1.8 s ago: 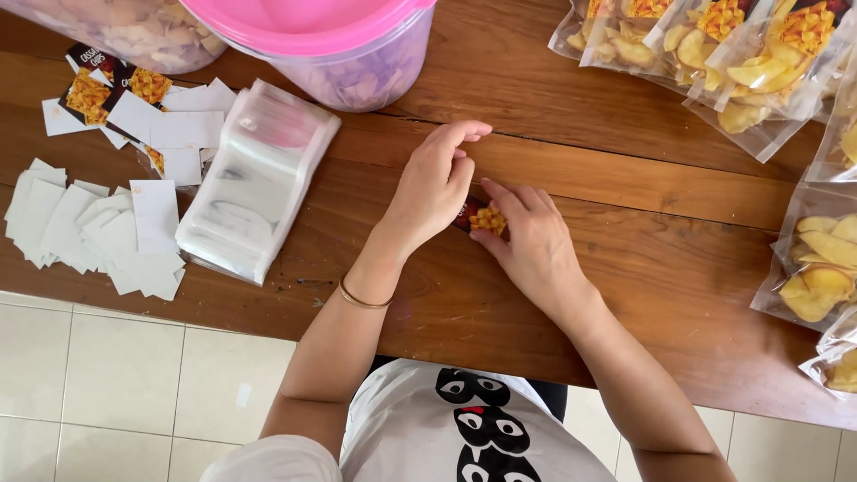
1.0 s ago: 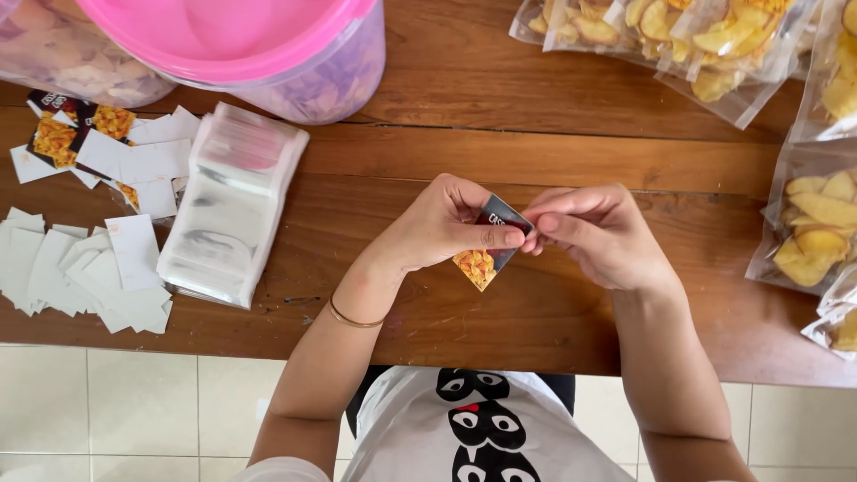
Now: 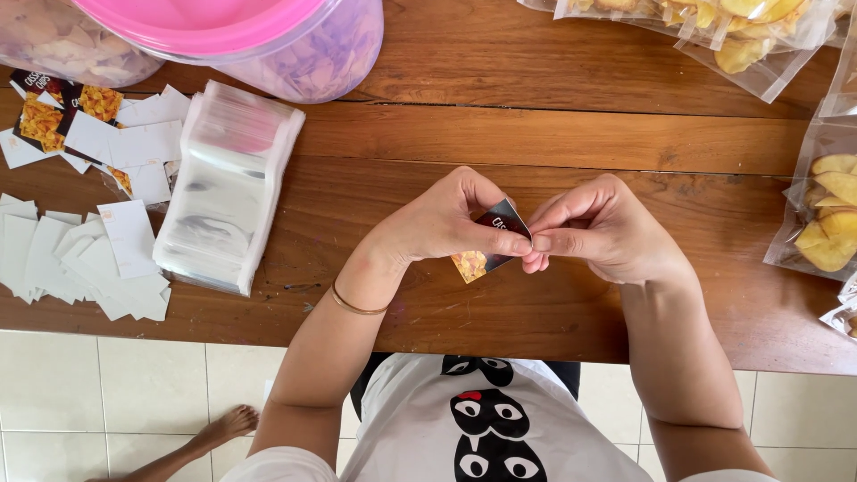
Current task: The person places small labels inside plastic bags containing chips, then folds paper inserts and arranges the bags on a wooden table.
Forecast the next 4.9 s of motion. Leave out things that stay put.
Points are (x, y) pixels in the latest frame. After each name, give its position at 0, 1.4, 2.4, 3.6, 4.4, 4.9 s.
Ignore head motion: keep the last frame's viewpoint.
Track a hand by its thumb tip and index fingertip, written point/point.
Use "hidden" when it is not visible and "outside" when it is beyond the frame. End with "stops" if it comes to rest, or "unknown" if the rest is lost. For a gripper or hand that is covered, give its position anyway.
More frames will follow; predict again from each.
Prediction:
cassava chips sticker label: (490, 241) (488, 238) (493, 240) (492, 240) (509, 232) (551, 124)
left hand: (548, 270)/(531, 265) (534, 255)/(530, 243) (525, 261)/(518, 239) (530, 259)/(518, 241) (531, 259)/(530, 230) (547, 187)/(555, 163)
right hand: (533, 248)/(528, 246) (525, 233)/(522, 240) (532, 242)/(528, 247) (536, 256)/(537, 250) (531, 248)/(536, 244) (559, 155)/(560, 165)

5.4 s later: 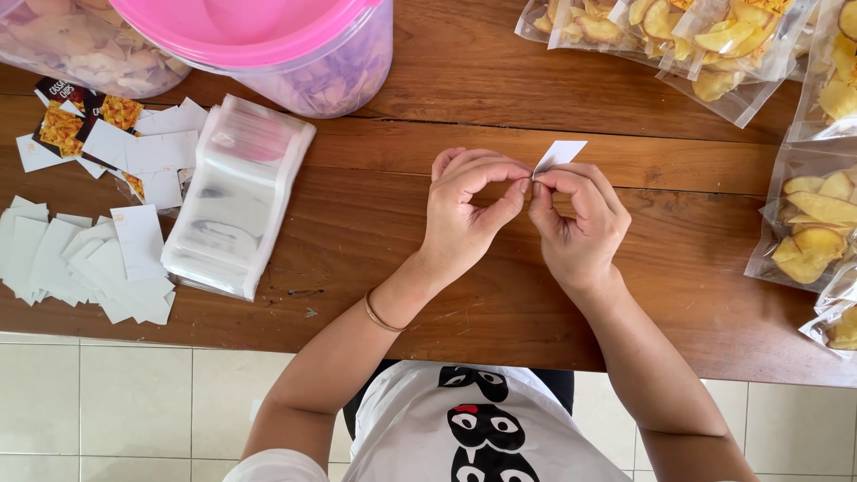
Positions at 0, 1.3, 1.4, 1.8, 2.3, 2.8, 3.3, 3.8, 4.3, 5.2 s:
cassava chips sticker label: (558, 155) outside outside (64, 282) (638, 190) outside outside outside (547, 154) (531, 164)
white sticker backing paper: hidden (147, 219) (145, 228) (125, 250) stops
clear bag of chips: (833, 321) (833, 321) (833, 321) (833, 321) (833, 321) (833, 321) outside outside (522, 131) (524, 140)
left hand: (530, 183)/(530, 176) (13, 389)/outside outside (79, 326)/(90, 323) (599, 238)/(598, 238) outside outside outside (508, 116)/(526, 80) (499, 132)/(523, 99)
right hand: (541, 173)/(539, 181) (97, 205)/(113, 191) (88, 230)/(99, 209) (138, 271)/(116, 260) (663, 221)/(663, 214) outside outside outside (569, 136)/(571, 146) (548, 152)/(548, 163)

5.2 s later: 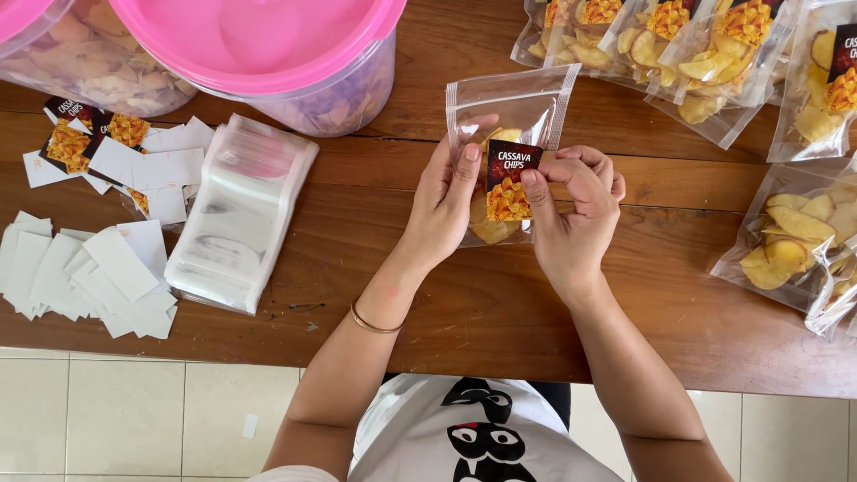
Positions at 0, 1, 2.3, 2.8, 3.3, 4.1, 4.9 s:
cassava chips sticker label: (512, 181) (514, 171) (525, 194) (449, 122) outside outside outside
clear bag of chips: (506, 158) (512, 159) (523, 191) (448, 123) (690, 16) outside outside
labelled clear bag of chips: (822, 80) (822, 80) (822, 80) (822, 80) (822, 80) (833, 79) (846, 57)
left hand: (479, 151)/(503, 121) (520, 201)/(499, 124) (525, 210)/(521, 154) (444, 121)/(432, 95) (715, 57)/outside outside outside
right hand: (528, 169)/(528, 180) (519, 165)/(585, 113) (538, 159)/(593, 101) (513, 173)/(518, 140) (760, 75)/(754, 48) (818, 21)/outside outside

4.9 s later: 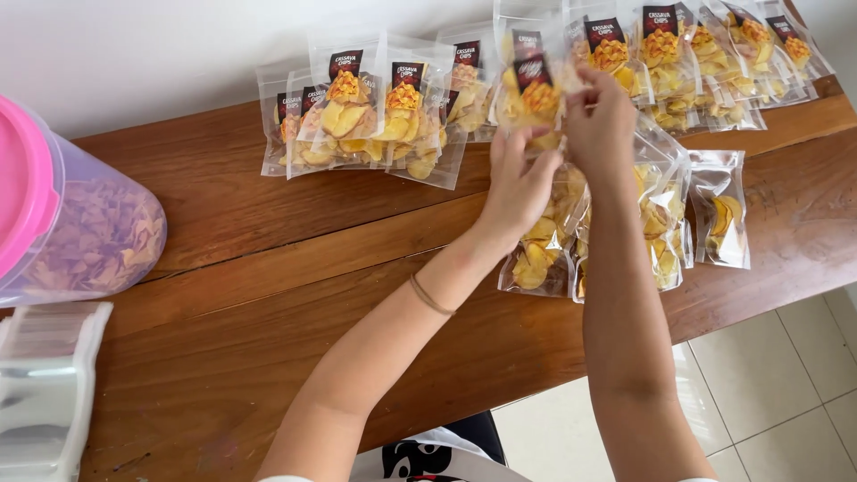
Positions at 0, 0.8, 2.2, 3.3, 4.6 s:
labelled clear bag of chips: (534, 91) (510, 86) stops
cassava chips sticker label: hidden hidden hidden outside (137, 379)
left hand: (565, 152)/(555, 139) (474, 228)/(476, 221) (364, 277)/(336, 275) outside (168, 381)/(76, 341)
right hand: (571, 103)/(581, 73) (494, 165)/(502, 179) (496, 147)/(494, 192) outside (172, 371)/(173, 386)

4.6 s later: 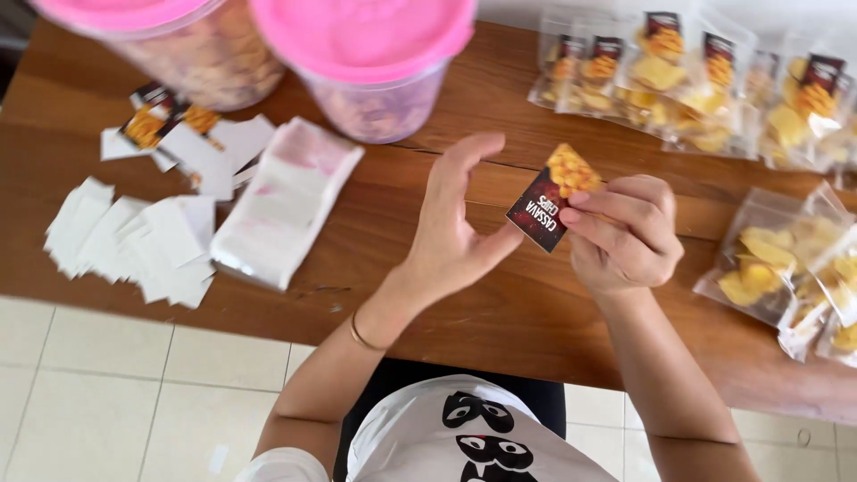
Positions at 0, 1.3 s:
cassava chips sticker label: (553, 197) (542, 182)
left hand: (519, 217)/(498, 146) (539, 180)/(533, 181)
right hand: (577, 204)/(566, 217) (557, 207)/(562, 202)

